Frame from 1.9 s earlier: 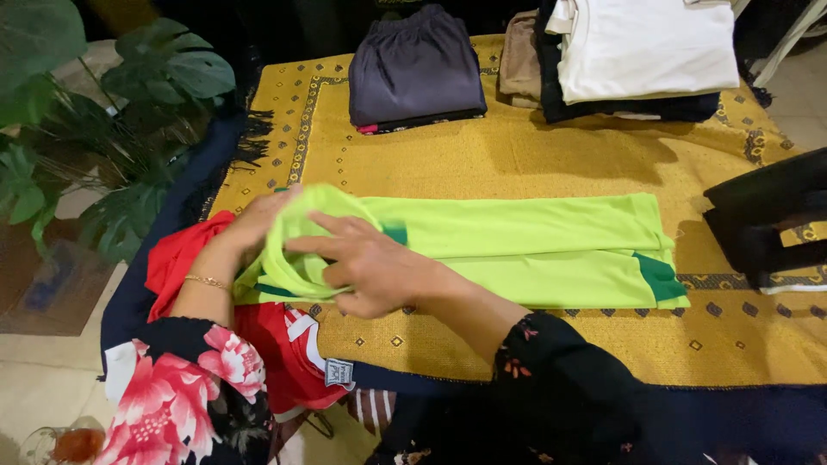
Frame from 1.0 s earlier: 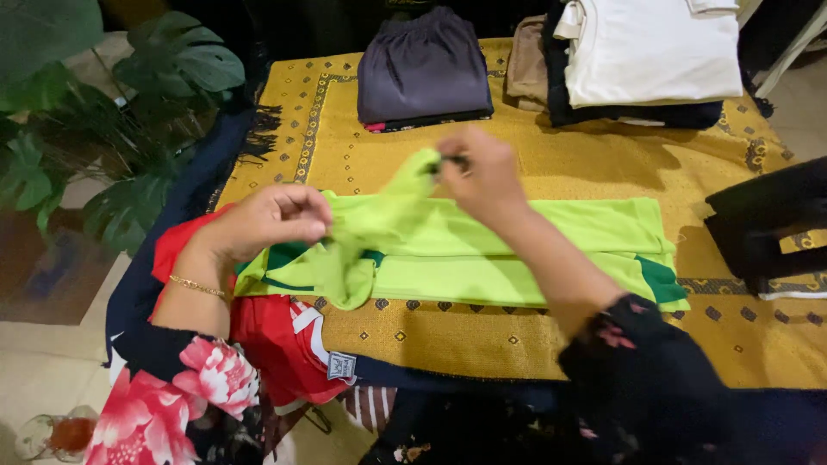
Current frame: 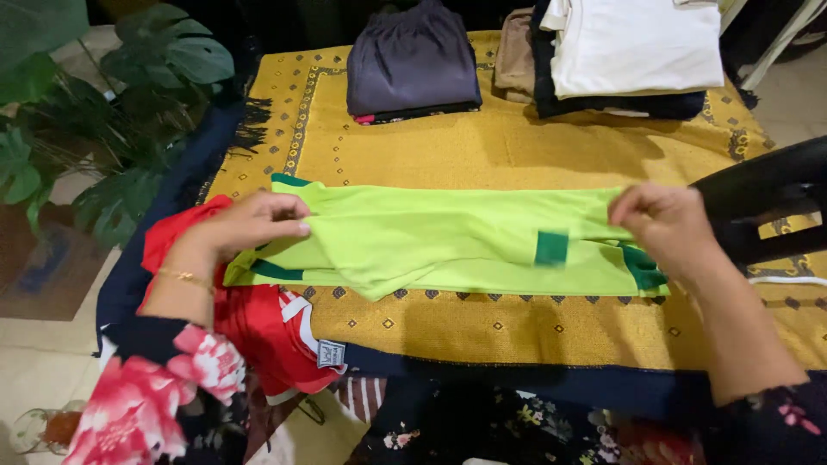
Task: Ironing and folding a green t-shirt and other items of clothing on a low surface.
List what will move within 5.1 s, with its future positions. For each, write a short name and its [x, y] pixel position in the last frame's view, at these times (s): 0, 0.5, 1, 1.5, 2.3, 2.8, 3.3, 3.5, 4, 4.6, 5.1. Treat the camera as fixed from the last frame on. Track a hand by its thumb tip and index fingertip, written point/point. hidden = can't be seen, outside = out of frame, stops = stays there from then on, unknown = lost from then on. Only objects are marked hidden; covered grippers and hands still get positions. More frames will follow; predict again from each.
left hand: [307, 231]/[308, 229] [316, 224]/[318, 227] [335, 239]/[334, 226] [329, 235]/[326, 235] [336, 212]/[335, 212] [356, 212]/[340, 209] [334, 196]/[328, 189] [337, 200]/[333, 196] [319, 202]/[316, 200] [360, 203]/[361, 193] [396, 263]/[390, 252]
right hand: [614, 214]/[614, 223] [547, 284]/[580, 270] [617, 171]/[626, 177] [572, 193]/[589, 172] [593, 198]/[605, 185] [578, 190]/[581, 172] [610, 181]/[619, 157] [572, 210]/[588, 174] [601, 153]/[631, 144] [615, 226]/[637, 206] [614, 241]/[642, 237]

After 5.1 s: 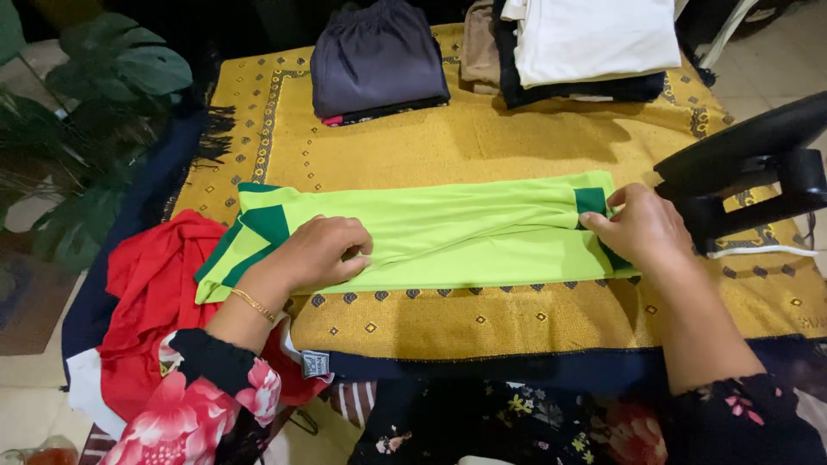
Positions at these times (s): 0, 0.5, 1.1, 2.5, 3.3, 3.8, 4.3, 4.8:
left hand: [367, 263]/[360, 252] [354, 259]/[346, 255] [365, 268]/[349, 262] [254, 187]/[243, 185] [263, 197]/[231, 179] [253, 205]/[243, 177] [251, 198]/[246, 172] [225, 182]/[206, 174]
right hand: [582, 223]/[609, 217] [585, 206]/[606, 215] [598, 208]/[604, 201] [539, 234]/[544, 231] [544, 229]/[548, 222] [545, 229]/[549, 221] [544, 228]/[548, 222] [547, 228]/[554, 219]

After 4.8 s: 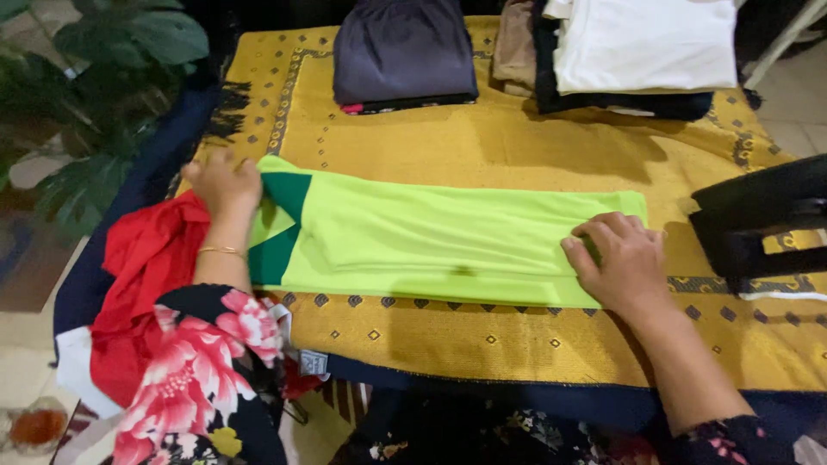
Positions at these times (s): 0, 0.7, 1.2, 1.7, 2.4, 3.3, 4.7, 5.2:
lime green long-sleeved shirt: [437, 243] [432, 247] [412, 247] [422, 246] [422, 245] [405, 243] [428, 244] [418, 239]
black clothes iron: [765, 225] [765, 225] [765, 225] [789, 170] [581, 237] [493, 238] [421, 233] [394, 217]
left hand: [244, 164]/[225, 154] [390, 222]/[372, 185] [458, 226]/[453, 201] [435, 217]/[431, 187] [397, 246]/[386, 178] [383, 261]/[363, 183] [271, 155]/[261, 163] [243, 142]/[256, 146]
right hand: [571, 243]/[580, 234] [623, 252]/[635, 243] [782, 281]/outside [815, 179]/outside [533, 223]/[577, 192] [462, 238]/[490, 200] [388, 236]/[413, 198] [365, 216]/[397, 176]

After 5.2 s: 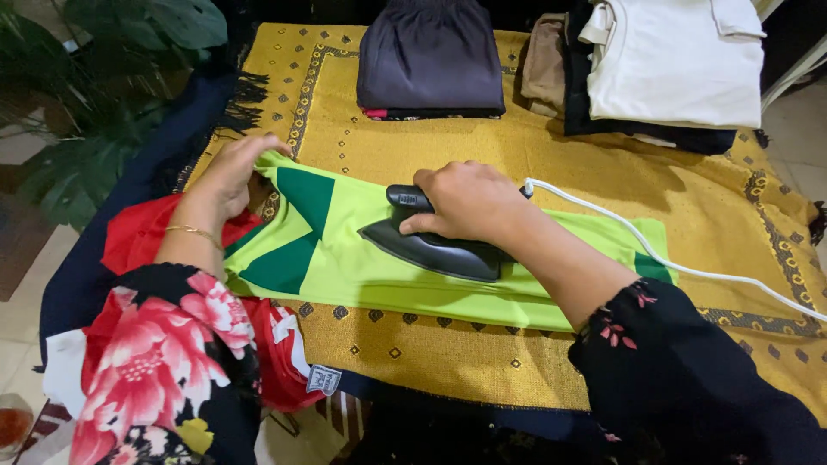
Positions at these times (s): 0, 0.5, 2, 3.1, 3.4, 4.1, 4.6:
lime green long-sleeved shirt: [439, 256] [436, 254] [448, 266] [452, 266] [448, 265] [434, 268] [428, 271]
black clothes iron: [437, 236] [438, 236] [409, 218] [378, 200] [371, 196] [358, 190] [367, 191]
left hand: [271, 142]/[283, 147] [264, 149]/[264, 149] [265, 160]/[253, 157] [272, 169]/[269, 158] [274, 181]/[275, 163] [274, 173]/[261, 168] [275, 173]/[265, 164]
right hand: [405, 232]/[437, 194] [403, 229]/[433, 195] [373, 201]/[400, 168] [340, 182]/[365, 154] [332, 184]/[358, 153] [319, 182]/[342, 148] [327, 177]/[352, 145]

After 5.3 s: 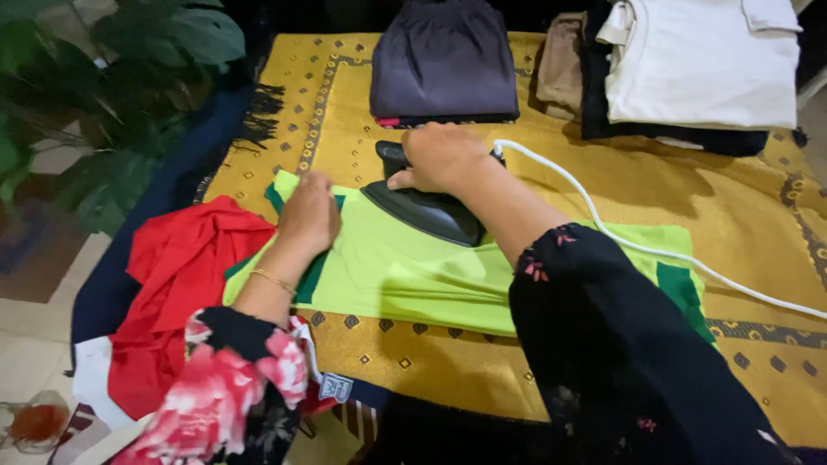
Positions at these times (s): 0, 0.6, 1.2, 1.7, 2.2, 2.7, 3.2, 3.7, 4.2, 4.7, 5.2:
black clothes iron: [426, 201] [469, 205] [500, 219] [568, 239] [588, 243] [642, 246] [647, 259] [622, 272] [603, 271] [559, 270] [530, 272]
left hand: [325, 201]/[327, 190] [375, 217]/[355, 188] [409, 233]/[387, 201] [424, 242]/[400, 205] [422, 242]/[399, 205] [424, 242]/[401, 205] [424, 242]/[400, 203] [425, 241]/[400, 203] [423, 240]/[399, 203] [418, 242]/[398, 202] [360, 248]/[361, 214]
right hand: [393, 191]/[421, 164] [435, 198]/[463, 165] [466, 207]/[494, 176] [534, 222]/[568, 191] [555, 225]/[590, 195] [606, 223]/[646, 195] [611, 246]/[651, 210] [582, 255]/[616, 223] [564, 254]/[599, 221] [525, 258]/[549, 223] [495, 270]/[520, 233]

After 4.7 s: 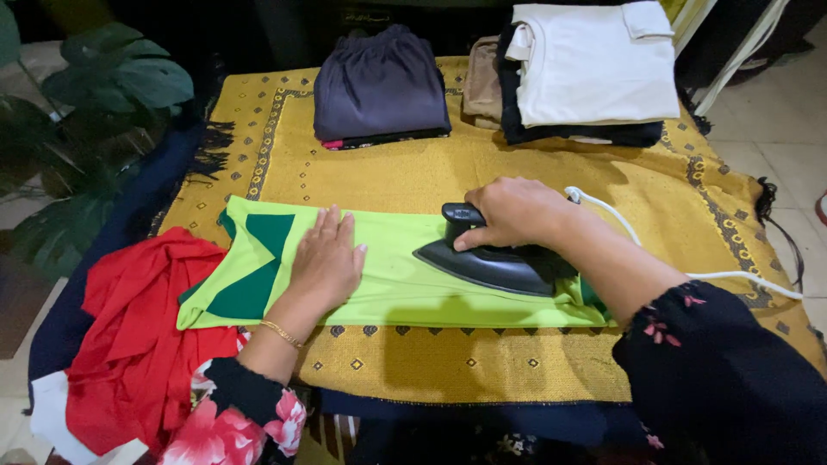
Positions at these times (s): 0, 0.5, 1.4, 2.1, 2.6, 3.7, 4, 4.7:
black clothes iron: [491, 254] [463, 259] [397, 262] [363, 258] [344, 256] [390, 290] [423, 291] [494, 285]
left hand: [366, 245]/[345, 211] [311, 257]/[311, 226] [287, 253]/[291, 228] [273, 246]/[284, 230] [259, 231]/[273, 220] [307, 232]/[308, 212] [323, 251]/[315, 218] [354, 275]/[350, 232]
right hand: [458, 247]/[479, 213] [431, 260]/[453, 225] [362, 265]/[382, 226] [331, 261]/[354, 224] [303, 255]/[326, 220] [349, 289]/[374, 254] [382, 288]/[411, 254] [457, 272]/[492, 242]

